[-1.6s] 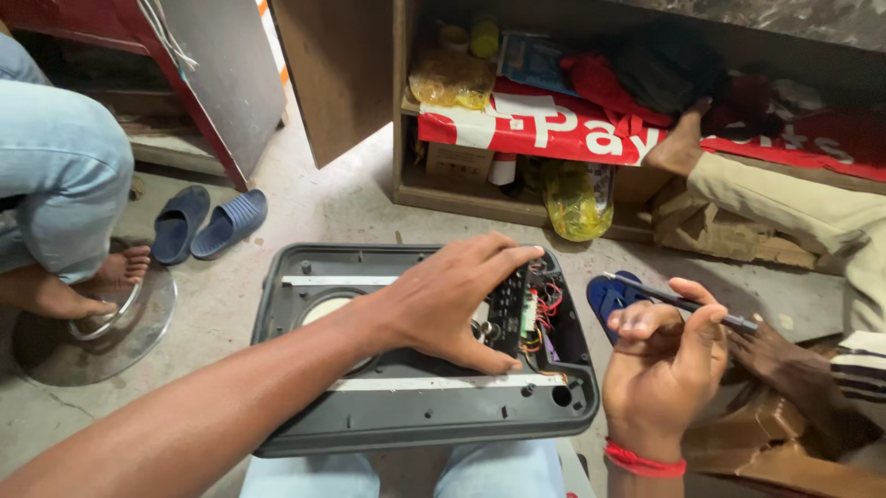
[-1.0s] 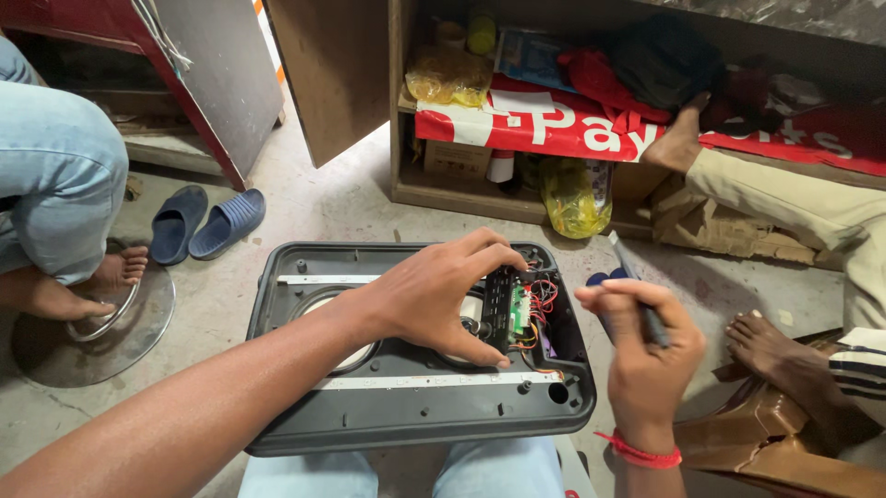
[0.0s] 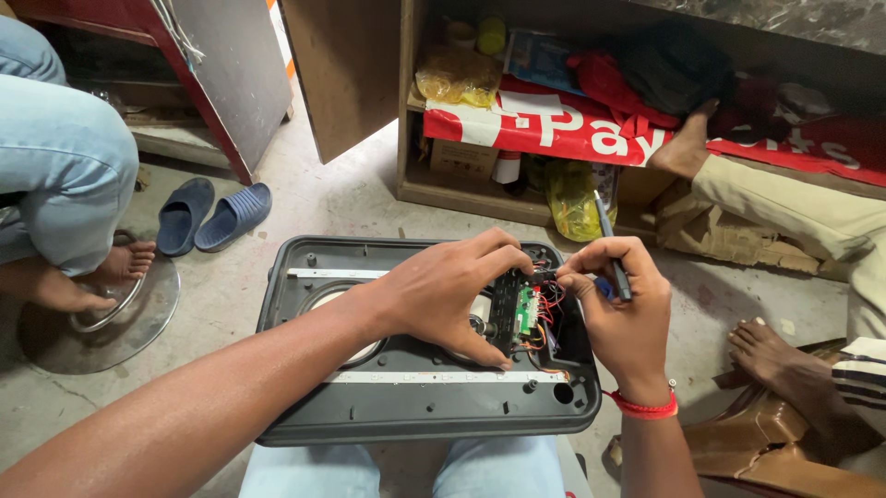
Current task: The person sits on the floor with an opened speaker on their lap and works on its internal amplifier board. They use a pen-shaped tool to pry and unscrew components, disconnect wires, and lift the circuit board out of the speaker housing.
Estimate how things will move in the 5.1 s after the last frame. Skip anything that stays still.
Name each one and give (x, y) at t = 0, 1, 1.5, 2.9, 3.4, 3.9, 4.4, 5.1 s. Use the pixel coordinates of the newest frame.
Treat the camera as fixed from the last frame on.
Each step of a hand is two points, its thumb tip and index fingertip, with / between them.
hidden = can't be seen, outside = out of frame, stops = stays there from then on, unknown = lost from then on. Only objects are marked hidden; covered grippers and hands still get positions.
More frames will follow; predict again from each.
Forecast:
black pen-shaped tool: (612, 246) (735, 287) (599, 325) (587, 335) (598, 334) (588, 328) (611, 328) (575, 319)
right hand: (565, 271)/(584, 259) (734, 275)/(714, 258) (583, 323)/(579, 321) (568, 331)/(565, 330) (581, 328)/(579, 327) (570, 323)/(564, 324) (588, 318)/(580, 318) (539, 335)/(545, 320)

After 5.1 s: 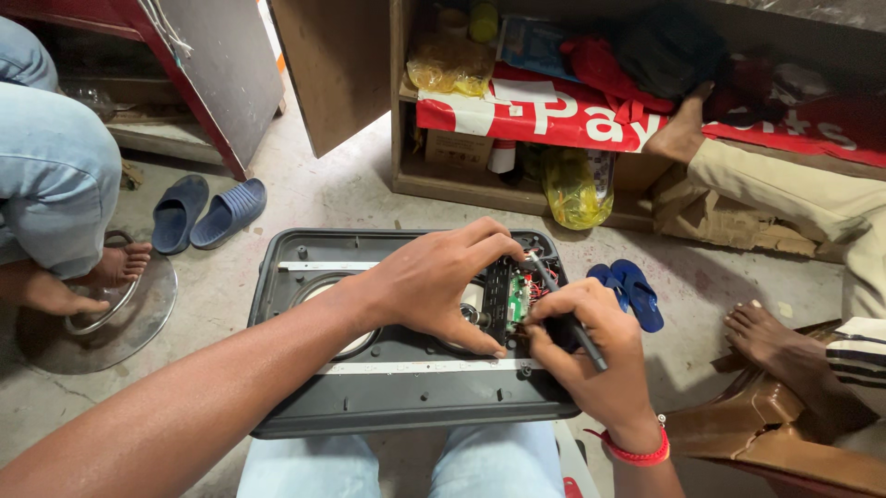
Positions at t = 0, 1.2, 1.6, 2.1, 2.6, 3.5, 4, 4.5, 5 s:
black pen-shaped tool: (569, 314) (622, 315) (588, 324) (580, 319) (603, 307) (548, 289) (548, 278) (652, 254) (678, 262)
left hand: (496, 350)/(518, 255) (497, 350)/(517, 233) (497, 351)/(517, 231) (497, 351)/(520, 231) (498, 352)/(520, 233) (498, 352)/(515, 224) (496, 356)/(517, 206) (497, 356)/(515, 198) (493, 356)/(515, 200)
right hand: (534, 330)/(539, 315) (616, 314)/(565, 278) (573, 314)/(583, 309) (566, 307)/(573, 306) (570, 291)/(561, 279) (526, 294)/(525, 280) (529, 290)/(528, 270) (627, 248)/(637, 242) (648, 249)/(657, 247)

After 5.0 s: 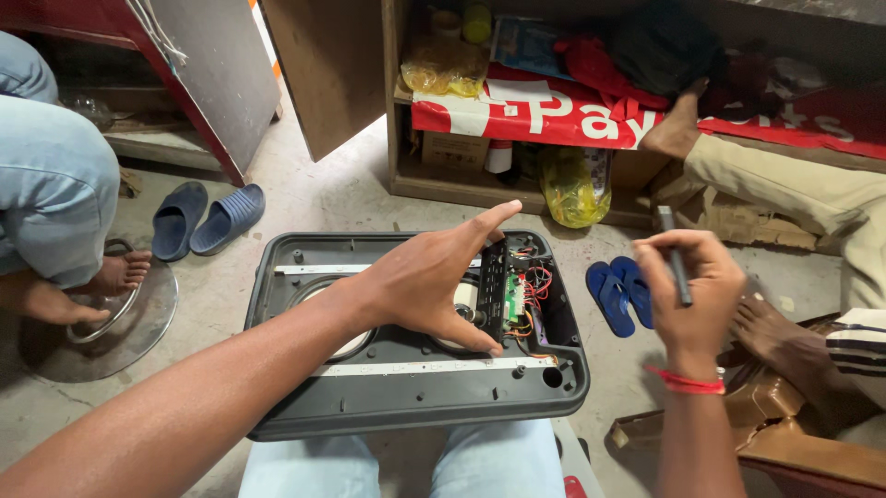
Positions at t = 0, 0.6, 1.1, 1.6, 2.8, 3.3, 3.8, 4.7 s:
black pen-shaped tool: (676, 257) (560, 250) (640, 238) (597, 287) (580, 295) (602, 291) (580, 272) (572, 272)
right hand: (646, 245)/(654, 242) (526, 258)/(536, 247) (618, 221)/(615, 218) (584, 280)/(580, 277) (564, 285)/(565, 275) (593, 280)/(583, 274) (572, 264)/(566, 258) (558, 270)/(554, 261)

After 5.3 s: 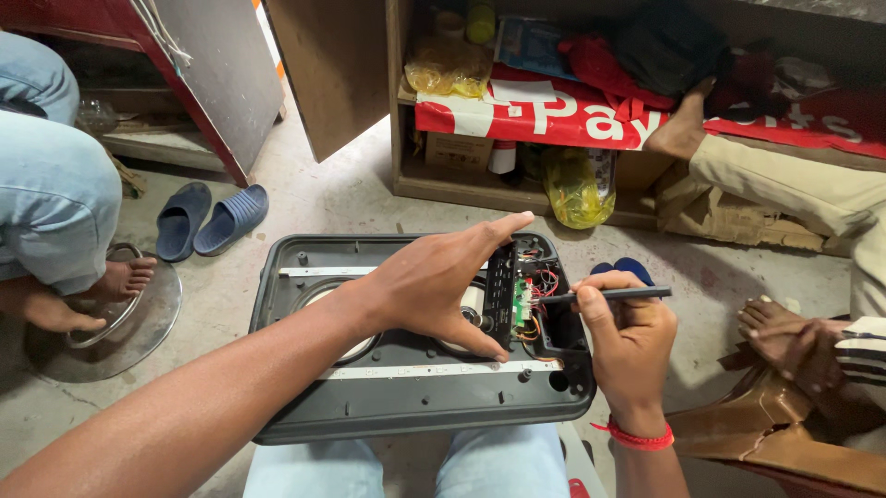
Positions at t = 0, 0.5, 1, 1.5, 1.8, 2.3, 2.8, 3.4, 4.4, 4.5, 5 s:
left hand: (499, 358)/(525, 210) (501, 360)/(526, 209) (501, 360)/(528, 209) (501, 361)/(527, 211) (501, 360)/(527, 211) (502, 360)/(529, 209) (500, 360)/(528, 211) (502, 360)/(527, 209) (501, 360)/(526, 212) (501, 360)/(526, 212) (517, 328)/(523, 254)
right hand: (585, 290)/(581, 291) (571, 293)/(569, 293) (570, 293)/(568, 292) (569, 294)/(568, 292) (569, 294)/(568, 292) (567, 295)/(567, 295) (567, 297)/(567, 297) (567, 300)/(566, 298) (571, 309)/(562, 296) (571, 311)/(563, 297) (582, 290)/(577, 279)

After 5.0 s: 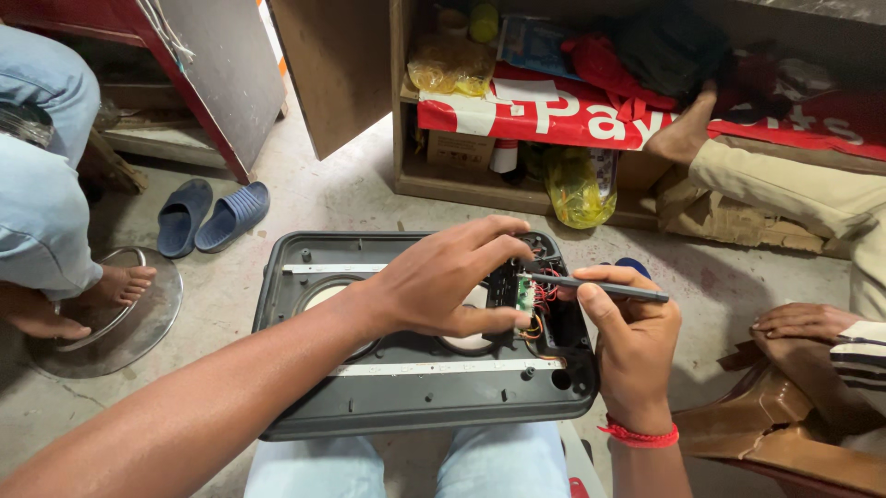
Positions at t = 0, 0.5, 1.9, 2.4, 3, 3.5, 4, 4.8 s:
black pen-shaped tool: (595, 286) (592, 290) (639, 299) (617, 310) (592, 317) (578, 316) (566, 317) (575, 322)
left hand: (519, 326)/(525, 252) (515, 289)/(509, 279) (504, 350)/(527, 230) (506, 356)/(532, 229) (506, 354)/(535, 231) (501, 350)/(538, 232) (501, 351)/(536, 227) (500, 349)/(530, 228)
right hand: (584, 288)/(579, 277) (578, 294)/(571, 280) (626, 287)/(610, 285) (574, 307)/(582, 295) (542, 319)/(564, 298) (535, 316)/(556, 291) (530, 315)/(543, 294) (535, 316)/(548, 299)

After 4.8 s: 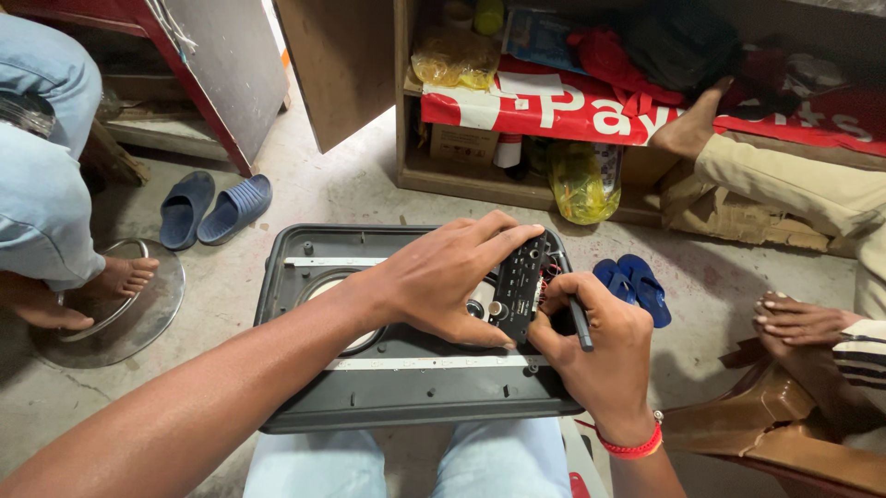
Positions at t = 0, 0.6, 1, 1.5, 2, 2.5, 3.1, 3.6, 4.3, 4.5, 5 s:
black pen-shaped tool: (579, 318) (580, 316) (581, 313) (582, 313) (583, 315) (583, 316) (585, 319) (594, 353) (628, 351) (631, 303) (617, 295)
orange and yellow wires with white connector: hidden (534, 317) (533, 319) (533, 319) (532, 321) (531, 322) (530, 325) (531, 334) stops
right hand: (538, 313)/(551, 295) (540, 311)/(553, 289) (538, 309)/(553, 289) (537, 311)/(554, 292) (541, 312)/(554, 290) (541, 313)/(554, 291) (547, 318)/(556, 293) (538, 345)/(562, 319) (581, 329)/(598, 323) (610, 285)/(601, 276) (563, 297)/(576, 281)

